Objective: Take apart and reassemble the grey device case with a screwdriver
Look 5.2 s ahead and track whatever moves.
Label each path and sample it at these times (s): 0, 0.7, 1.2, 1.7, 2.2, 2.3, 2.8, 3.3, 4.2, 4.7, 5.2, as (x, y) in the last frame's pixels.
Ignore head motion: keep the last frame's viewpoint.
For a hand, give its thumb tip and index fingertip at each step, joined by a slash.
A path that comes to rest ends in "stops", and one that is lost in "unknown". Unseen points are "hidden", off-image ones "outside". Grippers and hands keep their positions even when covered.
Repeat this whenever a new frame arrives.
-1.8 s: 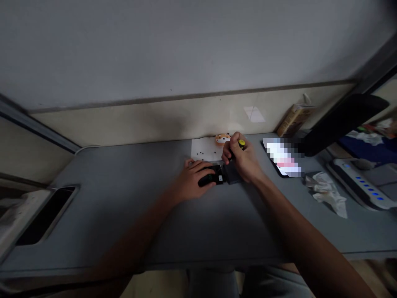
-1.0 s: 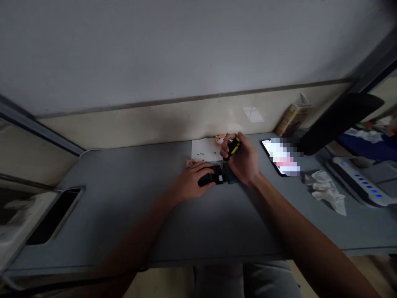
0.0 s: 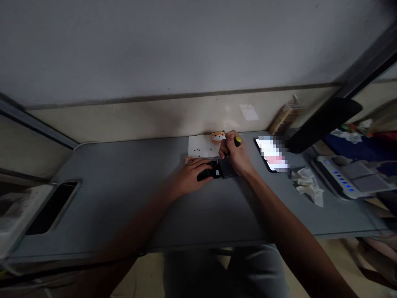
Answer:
black and yellow screwdriver: (232, 147) (224, 145) (224, 145) (224, 145) (230, 145) (233, 145) (217, 145) (231, 139) (237, 138) (225, 141) (223, 142)
left hand: (211, 175)/(211, 171) (211, 176)/(212, 171) (211, 176)/(213, 170) (211, 175)/(211, 170) (211, 175)/(213, 170) (211, 175)/(212, 170) (211, 176)/(213, 170) (211, 176)/(213, 171) (189, 154)/(193, 156) (197, 158)/(199, 155) (200, 160)/(201, 161)
right hand: (232, 130)/(229, 142) (233, 127)/(226, 138) (230, 129)/(227, 137) (231, 129)/(224, 139) (223, 137)/(225, 144) (223, 135)/(230, 145) (210, 150)/(217, 154) (222, 136)/(225, 143) (228, 135)/(232, 143) (216, 138)/(219, 145) (213, 140)/(220, 135)

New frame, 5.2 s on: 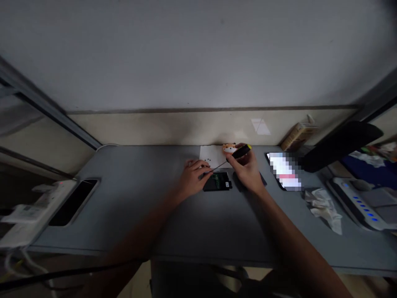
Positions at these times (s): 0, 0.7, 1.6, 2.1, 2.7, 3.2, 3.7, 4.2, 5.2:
black and yellow screwdriver: (236, 156) (230, 161) (225, 162) (216, 158) (223, 157) (226, 161) (225, 162) (226, 161) (223, 161)
left hand: (211, 171)/(212, 172) (203, 167)/(205, 170) (205, 173)/(210, 176) stops
right hand: (227, 154)/(233, 148) (229, 153)/(226, 162) (220, 157)/(221, 165) (207, 152)/(217, 162) (214, 149)/(216, 149) (217, 147)/(227, 154) (222, 146)/(227, 154) (226, 143)/(230, 154) (229, 145)/(224, 152)

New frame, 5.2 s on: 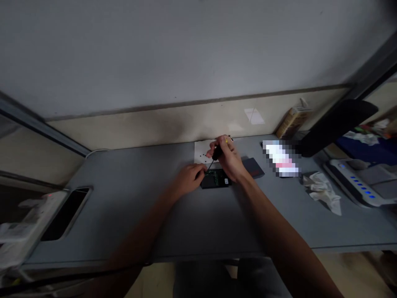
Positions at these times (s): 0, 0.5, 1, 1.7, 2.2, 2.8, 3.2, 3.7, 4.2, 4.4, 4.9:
black and yellow screwdriver: (216, 154) (217, 150) (221, 150) (218, 154) (218, 153) (218, 152) (224, 151) (240, 138) (255, 170) (248, 168) (230, 178)
grey device case cover: (251, 169) (251, 169) (251, 169) (251, 169) (251, 169) (251, 169) (251, 169) (251, 169) (244, 172) (238, 172) (222, 178)
left hand: (202, 171)/(207, 172) (202, 171)/(207, 173) (200, 171)/(208, 171) (201, 171)/(207, 172) (201, 171)/(207, 172) (201, 171)/(208, 171) (201, 172)/(208, 173) (205, 173)/(208, 172) (206, 191)/(211, 165) (208, 190)/(210, 164) (213, 190)/(213, 163)
right hand: (221, 136)/(218, 145) (226, 131)/(217, 143) (232, 130)/(216, 136) (221, 136)/(223, 145) (226, 134)/(220, 143) (228, 132)/(216, 141) (215, 140)/(221, 147) (232, 133)/(232, 137) (251, 180)/(239, 168) (242, 180)/(234, 168) (227, 190)/(217, 173)

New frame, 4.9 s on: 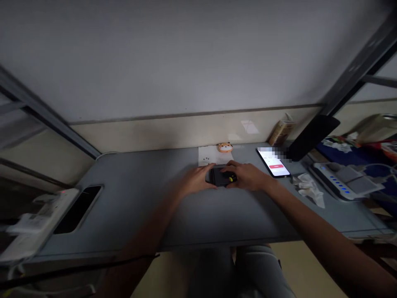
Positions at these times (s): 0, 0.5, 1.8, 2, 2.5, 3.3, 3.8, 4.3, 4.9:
black and yellow screwdriver: (231, 177) (236, 158) (232, 156) (231, 158) (230, 158) (230, 154) (232, 154) (239, 156) (239, 156)
dark device body with circuit board: (219, 177) (220, 178) (218, 170) (219, 169) (219, 168) (219, 167) (218, 168) stops
grey device case cover: (224, 176) (223, 175) (220, 166) (220, 165) (220, 165) (220, 163) (220, 164) stops
left hand: (216, 188)/(215, 165) (214, 188)/(216, 169) (212, 175)/(209, 164) (212, 174)/(210, 166) (211, 171)/(209, 170) (211, 168)/(208, 171) (210, 168)/(211, 169) (213, 169)/(215, 167) (217, 170)/(217, 168)
right hand: (228, 187)/(219, 173) (224, 154)/(221, 157) (235, 144)/(234, 152) (234, 146)/(232, 154) (234, 148)/(232, 154) (231, 143)/(228, 153) (236, 141)/(230, 153) (244, 137)/(241, 153) (243, 139)/(241, 153)

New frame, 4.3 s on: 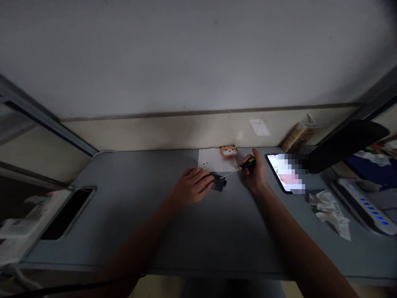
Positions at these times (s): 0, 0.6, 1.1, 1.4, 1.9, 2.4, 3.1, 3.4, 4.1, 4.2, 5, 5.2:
black and yellow screwdriver: (244, 166) (244, 167) (245, 166) (247, 166) (230, 163) (240, 158) (251, 157) (253, 158) (240, 167) (239, 167) (231, 164) (227, 166)
left hand: (211, 182)/(214, 180) (216, 184)/(217, 181) (213, 183)/(221, 181) (213, 182)/(220, 183) (214, 182)/(221, 182) (202, 179)/(207, 176) (212, 201)/(216, 173) (213, 197)/(216, 178) (200, 170)/(207, 171) (200, 172)/(206, 172) (195, 176)/(207, 176) (205, 184)/(218, 181)
right hand: (253, 145)/(247, 162) (251, 146)/(248, 162) (251, 146)/(246, 163) (256, 145)/(248, 162) (232, 153)/(226, 162) (252, 145)/(241, 156) (265, 143)/(251, 153) (262, 145)/(254, 155) (247, 155)/(242, 164) (245, 155)/(241, 164) (229, 156)/(226, 163) (226, 159)/(222, 165)

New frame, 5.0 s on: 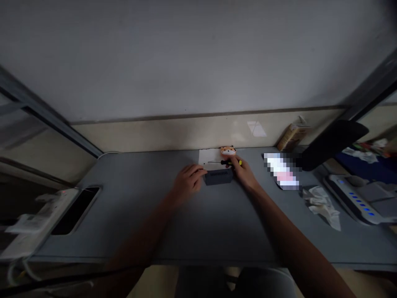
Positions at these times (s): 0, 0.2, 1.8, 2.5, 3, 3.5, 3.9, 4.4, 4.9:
black and yellow screwdriver: (229, 162) (226, 164) hidden (250, 163) (252, 161) (254, 161) (251, 160) (246, 161) (261, 182)
left hand: (196, 174)/(207, 174) (206, 181)/(218, 178) (209, 181)/(222, 166) (211, 183)/(224, 170) (211, 182)/(223, 169) (210, 184)/(222, 171) (206, 184)/(222, 172) (203, 178)/(205, 169) (204, 176)/(205, 172)

